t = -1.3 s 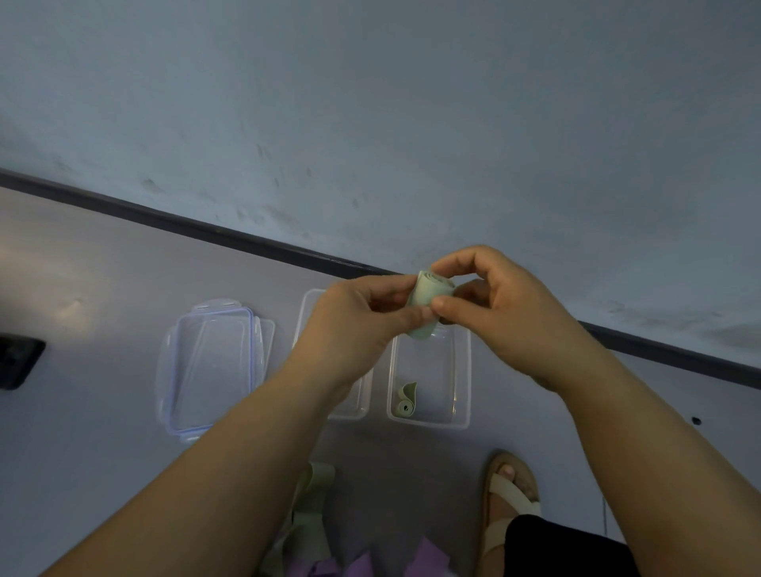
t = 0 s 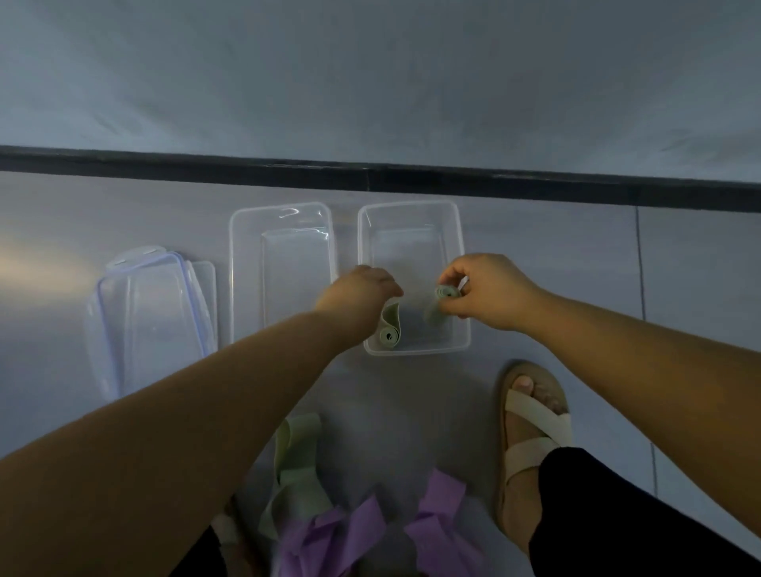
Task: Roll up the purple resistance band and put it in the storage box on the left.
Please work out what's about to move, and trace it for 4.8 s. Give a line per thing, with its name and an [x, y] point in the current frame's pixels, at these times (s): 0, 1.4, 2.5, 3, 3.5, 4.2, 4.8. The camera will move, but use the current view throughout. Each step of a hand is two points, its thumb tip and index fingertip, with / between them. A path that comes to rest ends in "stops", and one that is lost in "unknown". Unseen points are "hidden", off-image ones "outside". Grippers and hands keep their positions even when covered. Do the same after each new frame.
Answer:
light green resistance band: [444, 297] [432, 321] [426, 329] [390, 328] [377, 330] [372, 332] [371, 340]
light green resistance band: [389, 332] [389, 336] [391, 337] [350, 290] [338, 301] stops
left hand: [369, 300]/[404, 278] [378, 319]/[384, 315] [384, 319]/[393, 312] [330, 280]/[336, 271] [322, 295]/[326, 285] stops
right hand: [433, 305]/[436, 286] [419, 329]/[423, 304] [418, 336]/[417, 313] [387, 335]/[381, 316] [374, 340]/[372, 318] [369, 335]/[368, 319] [367, 337]/[366, 330]

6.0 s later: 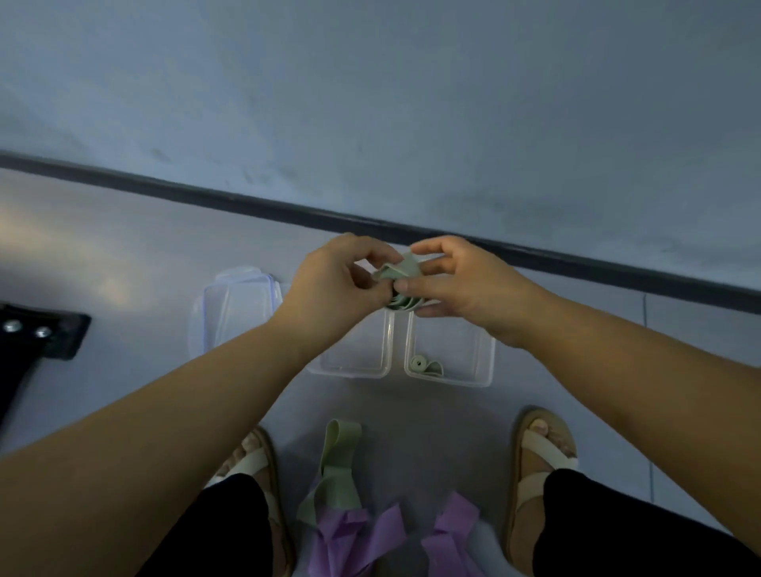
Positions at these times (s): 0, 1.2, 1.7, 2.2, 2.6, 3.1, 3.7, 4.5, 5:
light green resistance band: [402, 283] [368, 273] [377, 296] [370, 306] [317, 271] [396, 314] [376, 266] [384, 285] [394, 241]
left hand: [395, 282]/[404, 259] [346, 253]/[357, 233] [389, 240]/[424, 257] [378, 279]/[417, 252] [295, 250]/[341, 231] [391, 313]/[376, 247] [411, 183]/[403, 187] [394, 187]/[407, 175] [401, 206]/[408, 180]
right hand: [391, 284]/[401, 250] [414, 237]/[434, 156] [402, 254]/[414, 211] [442, 207]/[436, 220] [409, 305]/[405, 288] [397, 264]/[380, 240] [434, 165]/[424, 167] [439, 184]/[410, 174] [415, 170]/[398, 171]

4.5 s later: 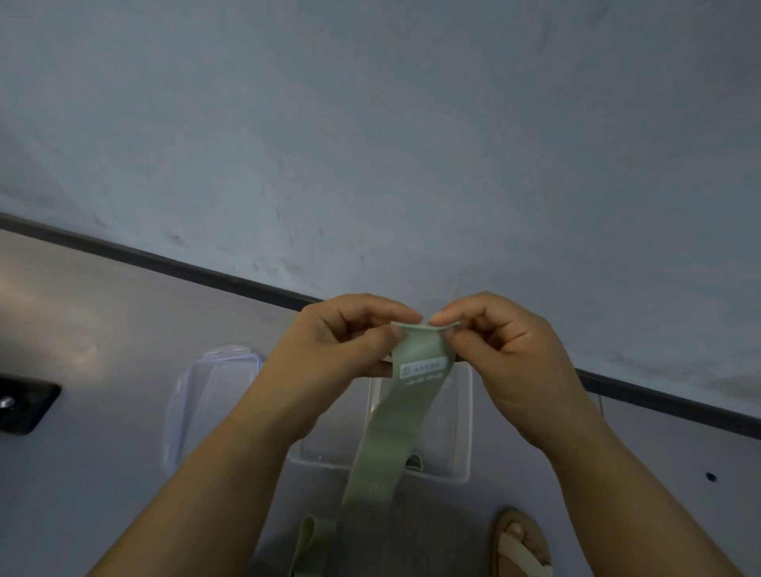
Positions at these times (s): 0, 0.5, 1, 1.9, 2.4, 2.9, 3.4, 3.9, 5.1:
light green resistance band: [403, 402] [409, 365] [424, 380] [400, 369] [417, 370] [406, 355] [415, 369] [406, 362] [412, 352]
left hand: [413, 330]/[424, 325] [414, 338]/[421, 321] [407, 342]/[419, 327] [409, 337]/[408, 321] [414, 338]/[413, 309] [411, 338]/[413, 317] [414, 343]/[418, 322] [413, 337]/[411, 320] [414, 336]/[413, 314]
right hand: [442, 325]/[428, 327] [429, 321]/[414, 315] [427, 339]/[412, 325] [430, 334]/[413, 312] [431, 333]/[418, 317] [423, 345]/[414, 317] [431, 330]/[416, 320] [416, 343]/[416, 327] [421, 344]/[422, 317]

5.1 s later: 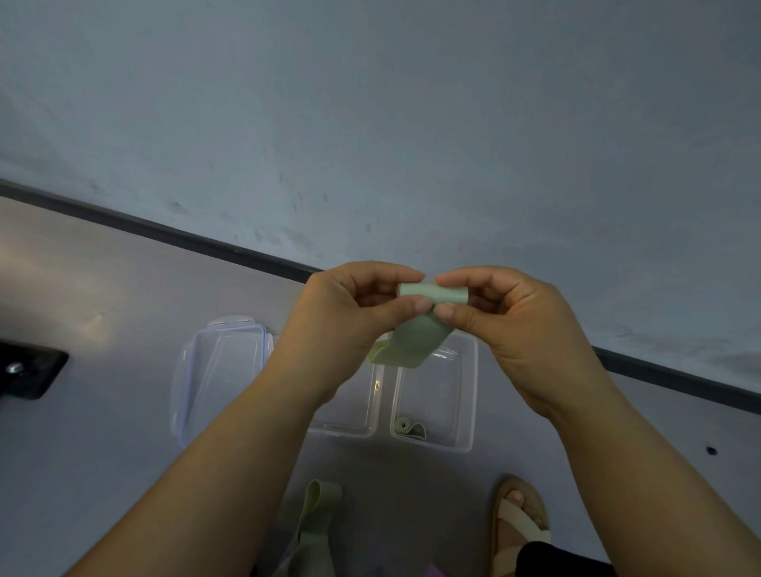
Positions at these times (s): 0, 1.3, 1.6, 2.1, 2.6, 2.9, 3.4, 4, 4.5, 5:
light green resistance band: [424, 319] [413, 394] [426, 408] [423, 409] [412, 350] [425, 321] [427, 320] [436, 322] [430, 321] [439, 325]
left hand: [427, 301]/[426, 278] [439, 360]/[452, 365] [447, 394]/[466, 386] [443, 394]/[449, 399] [432, 316]/[442, 320] [429, 304]/[423, 291] [420, 308]/[427, 276] [429, 313]/[430, 257] [422, 305]/[425, 274] [429, 318]/[429, 262]
right hand: [434, 310]/[436, 282] [430, 442]/[386, 331] [456, 453]/[406, 348] [441, 449]/[405, 361] [452, 325]/[423, 295] [450, 300]/[433, 290] [446, 310]/[438, 277] [447, 303]/[440, 272] [451, 304]/[438, 267] [446, 307]/[443, 277]

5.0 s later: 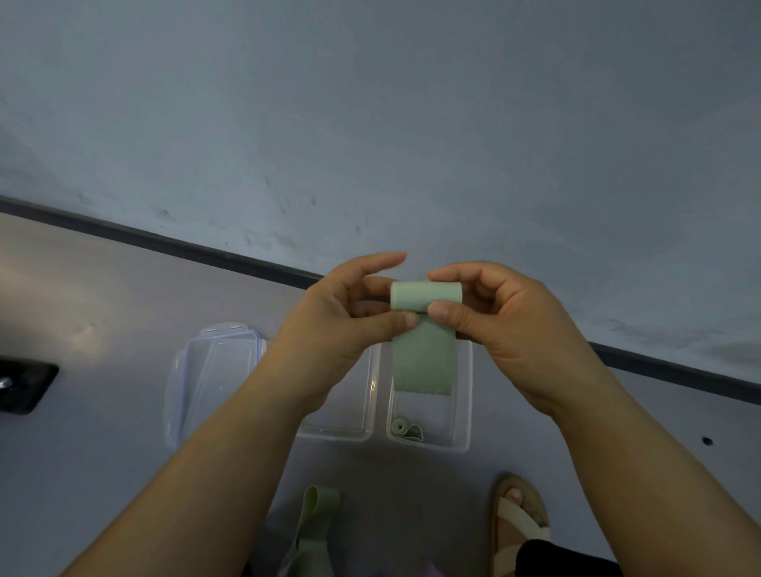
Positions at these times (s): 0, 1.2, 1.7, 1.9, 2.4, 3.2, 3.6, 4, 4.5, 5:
light green resistance band: [426, 327] [407, 403] [404, 397] [406, 391] [400, 329] [411, 326] [416, 327] [415, 320] [419, 319] [420, 317]
left hand: [415, 320]/[413, 264] [420, 402]/[441, 390] [419, 381]/[433, 385] [435, 372]/[431, 376] [398, 302]/[412, 302] [403, 313]/[406, 292] [407, 331]/[410, 289] [406, 305]/[413, 297] [414, 335]/[413, 297] [410, 333]/[413, 310]
right hand: [431, 308]/[428, 279] [431, 448]/[384, 344] [423, 441]/[388, 347] [418, 432]/[386, 342] [437, 287]/[402, 319] [429, 306]/[415, 274] [433, 301]/[408, 302] [421, 313]/[413, 284] [435, 297]/[409, 314] [423, 322]/[417, 298]

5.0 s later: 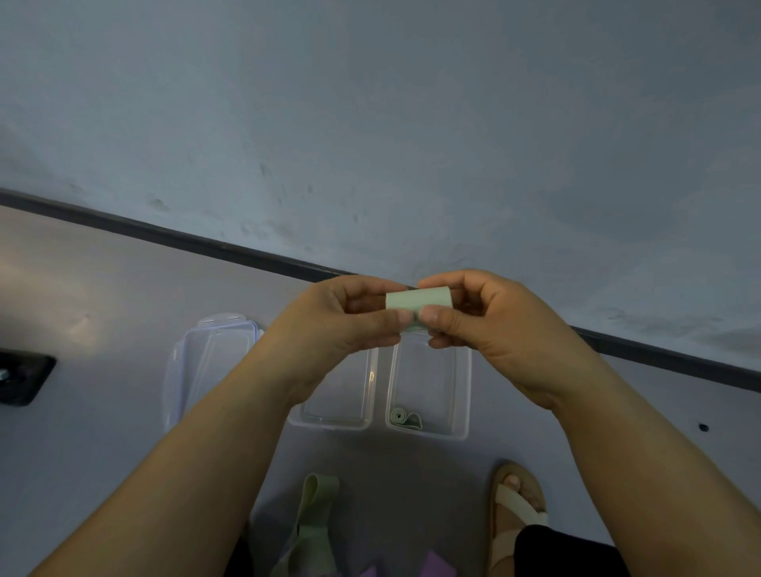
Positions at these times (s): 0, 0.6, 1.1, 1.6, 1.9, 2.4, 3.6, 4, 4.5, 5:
light green resistance band: [419, 305] [421, 342] [468, 357] [458, 390] [462, 395] [431, 411] [429, 419] stops
left hand: [409, 321]/[411, 298] [422, 363]/[428, 327] [459, 369]/[472, 334] [445, 396]/[455, 372] [412, 407]/[413, 387] [404, 423]/[402, 405] [399, 417]/[400, 403] [400, 416]/[400, 402] [367, 434]/[371, 427] [299, 526]/[278, 501]
right hand: [421, 310]/[415, 286] [425, 363]/[413, 307] [476, 332]/[469, 342] [468, 374]/[459, 378] [464, 388]/[467, 387] [431, 408]/[435, 407] [434, 413]/[421, 407] [432, 411]/[425, 407] [402, 431]/[407, 430] [326, 514]/[336, 483]

